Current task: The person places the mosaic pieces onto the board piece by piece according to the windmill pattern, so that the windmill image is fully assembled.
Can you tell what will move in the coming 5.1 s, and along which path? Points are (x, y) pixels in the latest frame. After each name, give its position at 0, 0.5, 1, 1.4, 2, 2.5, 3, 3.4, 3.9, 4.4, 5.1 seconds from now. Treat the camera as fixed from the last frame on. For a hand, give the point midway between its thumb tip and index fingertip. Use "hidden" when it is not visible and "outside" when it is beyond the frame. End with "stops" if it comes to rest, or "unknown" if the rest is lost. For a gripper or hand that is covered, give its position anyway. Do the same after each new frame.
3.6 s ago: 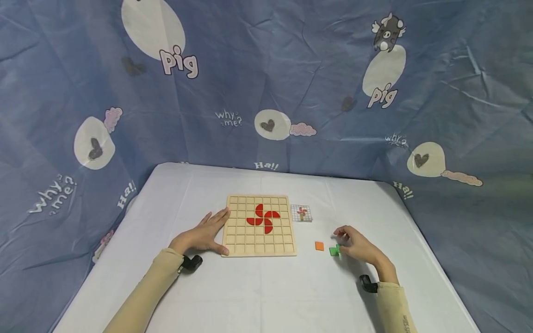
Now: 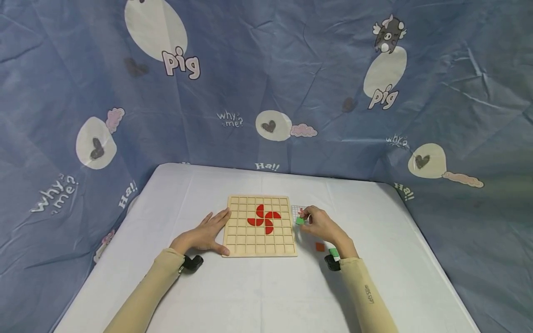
green square mosaic tile: (300, 221) (273, 222) (262, 227) stops
right hand: (295, 223) (269, 224) (257, 229) (256, 231) (255, 231) (255, 230) (262, 229) (274, 230) (298, 233) (321, 244) (318, 247)

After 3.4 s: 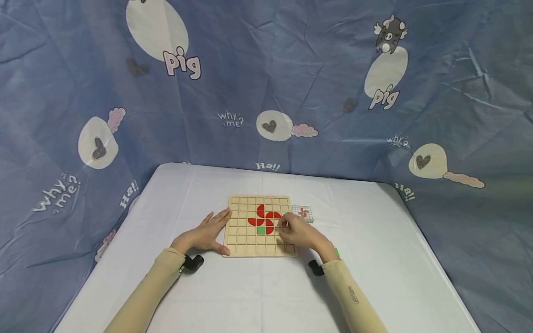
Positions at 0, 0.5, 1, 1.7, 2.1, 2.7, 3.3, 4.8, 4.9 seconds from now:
orange square mosaic tile: (321, 246) (321, 246) (321, 246) (321, 246) (320, 246) (319, 242) (301, 232) (260, 237) (261, 238)
right hand: (275, 229) (298, 233) (322, 244) (318, 247) (317, 248) (315, 244) (298, 234) (258, 239) (258, 239)

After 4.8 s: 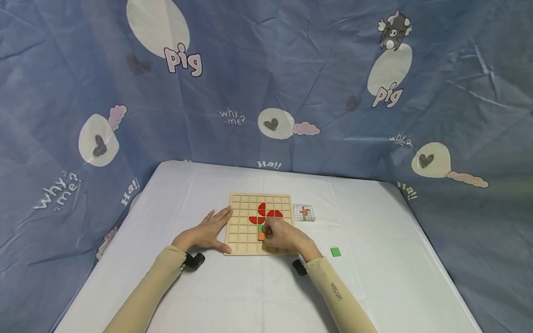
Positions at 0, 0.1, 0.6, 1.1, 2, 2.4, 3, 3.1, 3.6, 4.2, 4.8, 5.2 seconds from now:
right hand: (259, 238) (259, 238) (259, 238) (258, 237) (287, 232) (307, 235) (328, 244) (329, 247) (331, 250) (329, 247) stops

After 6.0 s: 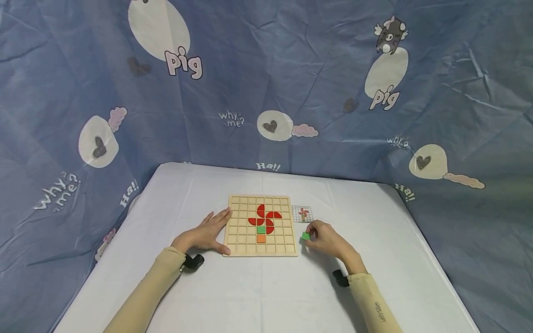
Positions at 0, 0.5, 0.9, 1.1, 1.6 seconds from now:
green square mosaic tile: (306, 236) (277, 236) (264, 240) (261, 244) hidden
right hand: (300, 238) (274, 237) (261, 241) (257, 245) unknown

